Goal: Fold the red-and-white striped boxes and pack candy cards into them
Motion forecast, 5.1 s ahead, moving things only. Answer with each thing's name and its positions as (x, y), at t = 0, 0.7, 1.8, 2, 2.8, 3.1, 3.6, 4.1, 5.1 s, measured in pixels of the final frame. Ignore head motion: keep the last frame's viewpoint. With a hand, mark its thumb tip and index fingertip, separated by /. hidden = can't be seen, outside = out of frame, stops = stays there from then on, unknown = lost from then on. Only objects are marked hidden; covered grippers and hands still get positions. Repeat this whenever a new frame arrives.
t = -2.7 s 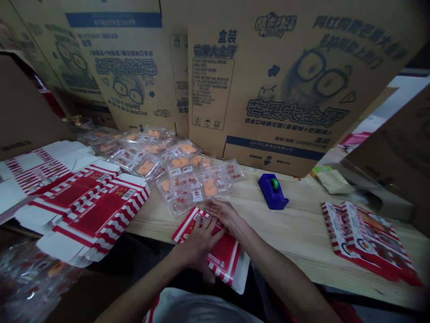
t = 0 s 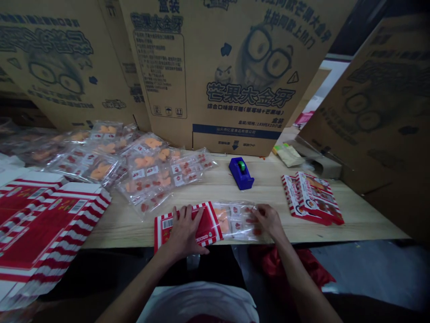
red-and-white striped box: (188, 228) (185, 226) (192, 265) (190, 267) (191, 268) (197, 268) (201, 263) (202, 265) (199, 273)
left hand: (204, 253)/(203, 208) (206, 236)/(197, 205) (185, 228)/(180, 220) (186, 232)/(185, 228) (186, 228)/(188, 228) (193, 230)/(191, 230) (195, 225)/(192, 226) (195, 224)/(194, 224) (202, 233)/(200, 232)
right hand: (253, 207)/(253, 208) (212, 215)/(212, 207) (210, 228)/(212, 216) (208, 228)/(211, 227) (211, 225)/(211, 226) (214, 231)/(213, 232) (247, 171)/(250, 177) unknown

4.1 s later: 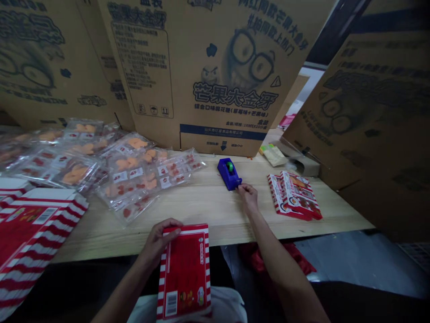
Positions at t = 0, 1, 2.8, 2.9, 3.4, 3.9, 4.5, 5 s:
red-and-white striped box: (185, 272) (183, 279) (281, 190) stops
red-and-white striped box: (24, 238) (24, 238) outside outside (172, 232) (178, 232) (177, 260) (177, 263)
left hand: (182, 228)/(181, 228) (188, 237)/(186, 236) (5, 240)/outside (25, 241)/outside (167, 228)/(163, 215) (166, 233)/(171, 225) (165, 217)/(171, 215) (171, 219)/(171, 218)

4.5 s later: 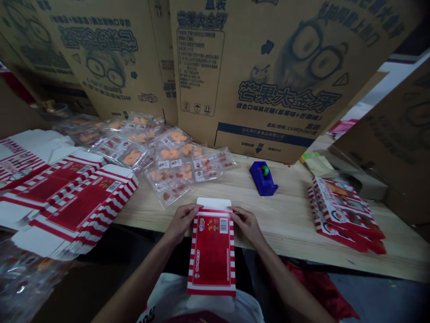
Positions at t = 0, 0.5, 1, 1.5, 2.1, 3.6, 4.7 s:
red-and-white striped box: (213, 249) (213, 253) (215, 260) (217, 259) (216, 262) (227, 255) (245, 240)
left hand: (201, 208)/(204, 208) (204, 211)/(204, 210) (208, 217)/(210, 216) (209, 212)/(207, 216) (209, 220)/(207, 222) (227, 208)/(225, 208) (226, 237)/(231, 230)
right hand: (230, 214)/(228, 208) (231, 216)/(228, 213) (228, 221)/(230, 222) (230, 215)/(232, 220) (239, 220)/(237, 213) (231, 219)/(237, 218) (241, 245)/(238, 238)

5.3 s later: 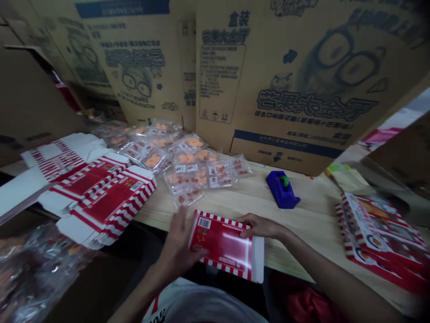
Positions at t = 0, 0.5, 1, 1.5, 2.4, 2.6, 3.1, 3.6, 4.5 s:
red-and-white striped box: (225, 245) (221, 238) (218, 239) (211, 227) (217, 230) (216, 230) (217, 221) (228, 263) (219, 273)
clear-wrapped candy card: (187, 174) (187, 174) (186, 159) (284, 236) (273, 232) (268, 233) hidden hidden hidden
left hand: (209, 251)/(202, 217) (222, 273)/(227, 219) (221, 267)/(226, 219) (216, 250)/(220, 212) (223, 253)/(226, 215) (221, 258)/(225, 215) (229, 243)/(221, 206) (220, 233)/(220, 213) (212, 230)/(212, 234)
right hand: (239, 238)/(234, 235) (197, 168)/(196, 167) (192, 152)/(193, 152) (265, 240)/(253, 232) (252, 215)/(245, 214) (289, 216)/(285, 214) (256, 231)/(264, 229) (252, 240)/(254, 228) (239, 235)/(237, 239)

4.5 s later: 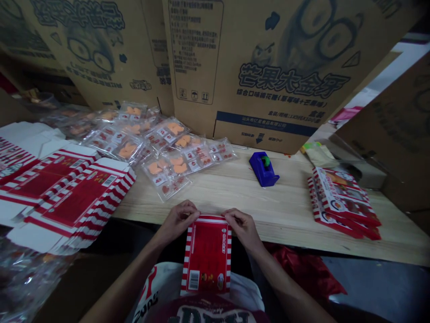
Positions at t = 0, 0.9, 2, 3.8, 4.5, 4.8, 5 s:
red-and-white striped box: (208, 255) (212, 253) (224, 252) (364, 189) (362, 191) (361, 193) (358, 193)
left hand: (199, 216)/(199, 220) (203, 215)/(203, 218) (207, 213)/(204, 218) unknown
right hand: (225, 218)/(223, 221) (237, 215)/(234, 206) (272, 184)/(268, 189) (389, 211)/(388, 209) unknown

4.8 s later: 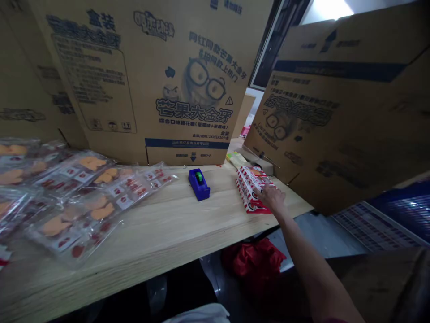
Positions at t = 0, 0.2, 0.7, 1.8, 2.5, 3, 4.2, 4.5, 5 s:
red-and-white striped box: hidden hidden outside (128, 259) (132, 296) (132, 299) (137, 293) (140, 297) (154, 282)
right hand: (254, 188)/(265, 188) (256, 188)/(266, 188) (193, 212)/(194, 200) (163, 232)/(163, 225) (167, 232)/(168, 233) (166, 239)/(161, 240) (168, 233)/(172, 235) (170, 245)/(171, 244) (205, 183)/(206, 187)

